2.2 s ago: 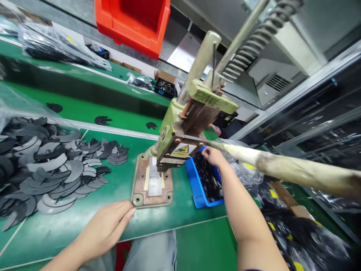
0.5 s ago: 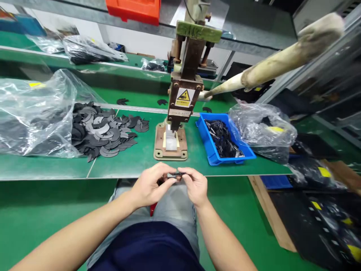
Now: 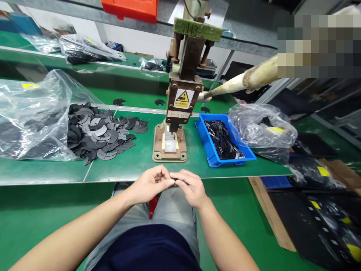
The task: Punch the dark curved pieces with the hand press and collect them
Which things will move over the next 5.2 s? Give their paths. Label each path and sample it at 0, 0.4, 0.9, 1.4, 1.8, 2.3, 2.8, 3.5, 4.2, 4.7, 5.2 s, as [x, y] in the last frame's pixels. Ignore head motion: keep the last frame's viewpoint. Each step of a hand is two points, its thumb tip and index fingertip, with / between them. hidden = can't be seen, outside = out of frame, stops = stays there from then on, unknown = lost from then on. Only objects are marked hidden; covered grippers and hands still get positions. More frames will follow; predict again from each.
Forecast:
cream taped press lever: [262, 73] [262, 73] [258, 80] [213, 126] stops
thin black strip: [174, 180] [163, 143] hidden hidden hidden hidden hidden hidden hidden hidden hidden
dark curved piece: hidden hidden hidden hidden hidden hidden [144, 127] [151, 130] [166, 142] [167, 141] [169, 136]
left hand: [174, 181]/[169, 182] [165, 140]/[162, 140] [166, 137]/[169, 138] [163, 135]/[166, 134] [141, 131]/[140, 126] [147, 135]/[148, 126] [145, 136]/[144, 129] [160, 137]/[149, 133] [171, 135]/[164, 135] [174, 136]/[169, 134] [142, 127]/[141, 124]
right hand: [176, 182]/[170, 176] [221, 134]/[224, 122] [265, 58]/[249, 80] [208, 150]/[210, 156] stops

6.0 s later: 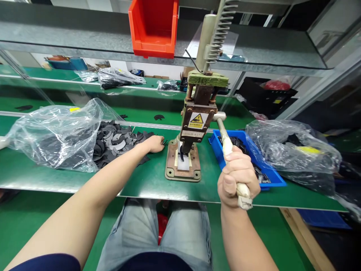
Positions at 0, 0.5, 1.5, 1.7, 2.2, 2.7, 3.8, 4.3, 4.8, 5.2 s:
cream taped press lever: [228, 148] [226, 148] [223, 147] [252, 137] [276, 104] stops
thin black strip: hidden hidden hidden hidden [177, 171] [179, 183] hidden hidden hidden hidden
dark curved piece: [182, 154] [182, 154] [182, 154] [181, 153] [172, 170] [172, 182] [176, 190] [209, 164] hidden hidden
dark curved piece: [163, 142] [170, 148] [174, 150] [174, 151] [163, 168] [165, 179] [171, 192] [205, 164] hidden hidden
left hand: [163, 148]/[162, 146] [176, 151]/[170, 149] [180, 154]/[174, 153] [181, 153]/[175, 153] [169, 169]/[158, 170] [174, 180]/[163, 180] [177, 184]/[173, 182] [170, 180]/[165, 185] [170, 183]/[165, 188] [172, 186]/[166, 190]
right hand: [227, 174]/[227, 180] [227, 174]/[226, 180] [226, 173]/[228, 180] [254, 142]/[259, 129] [177, 174]/[180, 167] [173, 184]/[172, 180] [180, 194]/[179, 190] [215, 159]/[214, 160] [235, 123]/[240, 118] [233, 168]/[234, 164]

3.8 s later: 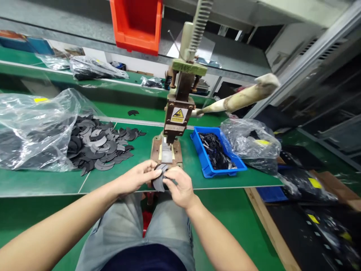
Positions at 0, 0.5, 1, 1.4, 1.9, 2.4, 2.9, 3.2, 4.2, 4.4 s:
dark curved piece: [161, 177] [190, 155] hidden hidden hidden hidden hidden hidden hidden hidden
dark curved piece: [157, 179] [187, 154] hidden hidden hidden hidden hidden hidden hidden hidden
thin black strip: hidden hidden hidden hidden hidden hidden [203, 166] [183, 179] [161, 156] [163, 146]
left hand: [162, 171]/[159, 171] [156, 171]/[151, 177] [156, 174]/[151, 179] [157, 176]/[152, 181] [157, 177]/[151, 182] [157, 177]/[152, 181] [157, 174]/[153, 179] [169, 184]/[171, 177] [163, 157]/[162, 154] [162, 147]/[162, 147]
right hand: [165, 180]/[164, 177] [196, 149]/[195, 151] [213, 120]/[217, 116] [211, 158]/[212, 155] [209, 159]/[211, 155] [206, 148]/[210, 145] [203, 169]/[202, 164] [186, 183]/[183, 177] [211, 146]/[214, 133] [277, 112]/[267, 82]

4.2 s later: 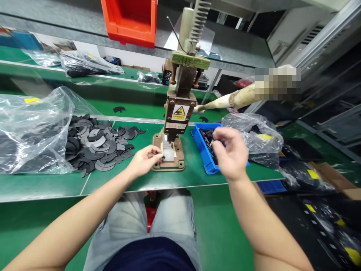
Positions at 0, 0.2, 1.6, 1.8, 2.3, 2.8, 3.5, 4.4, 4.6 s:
cream taped press lever: [243, 98] [243, 97] [206, 135] stops
thin black strip: [162, 155] [164, 145] hidden hidden hidden hidden hidden hidden hidden
dark curved piece: hidden hidden hidden hidden [129, 129] [154, 138] [167, 148] [166, 144] [166, 144]
left hand: [164, 156]/[163, 153] [163, 146]/[162, 146] [137, 133]/[128, 128] [135, 135]/[130, 129] [128, 128]/[129, 127] [156, 142]/[151, 143] [169, 144]/[163, 145] [133, 136]/[132, 130] [135, 139]/[136, 132]
right hand: [214, 145]/[217, 131] [293, 109]/[279, 75] [205, 160]/[207, 167] stops

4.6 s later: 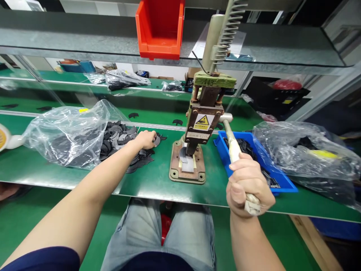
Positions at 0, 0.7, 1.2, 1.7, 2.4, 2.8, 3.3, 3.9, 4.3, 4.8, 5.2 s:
cream taped press lever: [235, 151] [236, 154] [237, 155] [235, 153] [234, 152] [234, 151] [240, 152] [289, 108] stops
dark curved piece: [183, 154] [183, 154] [183, 154] [183, 154] [183, 154] [183, 154] [186, 156] [165, 189] [166, 197] [171, 192] [190, 210]
dark curved piece: [156, 141] [175, 150] [181, 151] [177, 152] [179, 152] [180, 151] [180, 153] [170, 175] [171, 182] [175, 189] [178, 192]
left hand: [155, 146]/[156, 139] [177, 153]/[174, 153] [187, 142]/[181, 146] [183, 154]/[178, 154] [184, 153]/[177, 153] [185, 154]/[176, 153] [185, 155]/[181, 155] [177, 175]/[166, 177] [180, 182]/[168, 183] [180, 182]/[167, 186] [183, 188]/[176, 188]
right hand: [231, 182]/[234, 191] [232, 182]/[234, 191] [233, 183]/[234, 192] [232, 182]/[234, 192] [233, 183]/[235, 191] [235, 181]/[235, 191] [249, 175]/[246, 181] [175, 180]/[178, 175] [178, 185]/[177, 183] [179, 190]/[177, 187] [190, 193]/[187, 190]

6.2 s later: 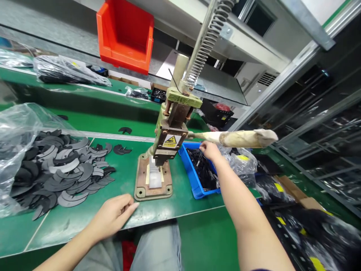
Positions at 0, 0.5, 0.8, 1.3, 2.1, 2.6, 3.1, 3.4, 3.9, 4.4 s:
thin black strip: hidden hidden hidden hidden [206, 168] [169, 204] [156, 219] [158, 220] [146, 194] [147, 212]
left hand: [136, 204]/[128, 212] [137, 207]/[130, 213] [137, 208]/[130, 213] [137, 207]/[130, 213] [136, 207]/[129, 213] [159, 221]/[165, 202] [153, 226]/[158, 218] [155, 223]/[157, 219] [151, 202]/[151, 189] [147, 218]/[145, 207]
right hand: [197, 149]/[200, 145] [197, 175]/[199, 169] [196, 171]/[198, 166] [203, 177]/[204, 171] [203, 168]/[204, 167] [177, 200]/[177, 223] [165, 208]/[165, 229] [162, 206]/[164, 225] [179, 189]/[177, 201] [152, 220]/[151, 217]

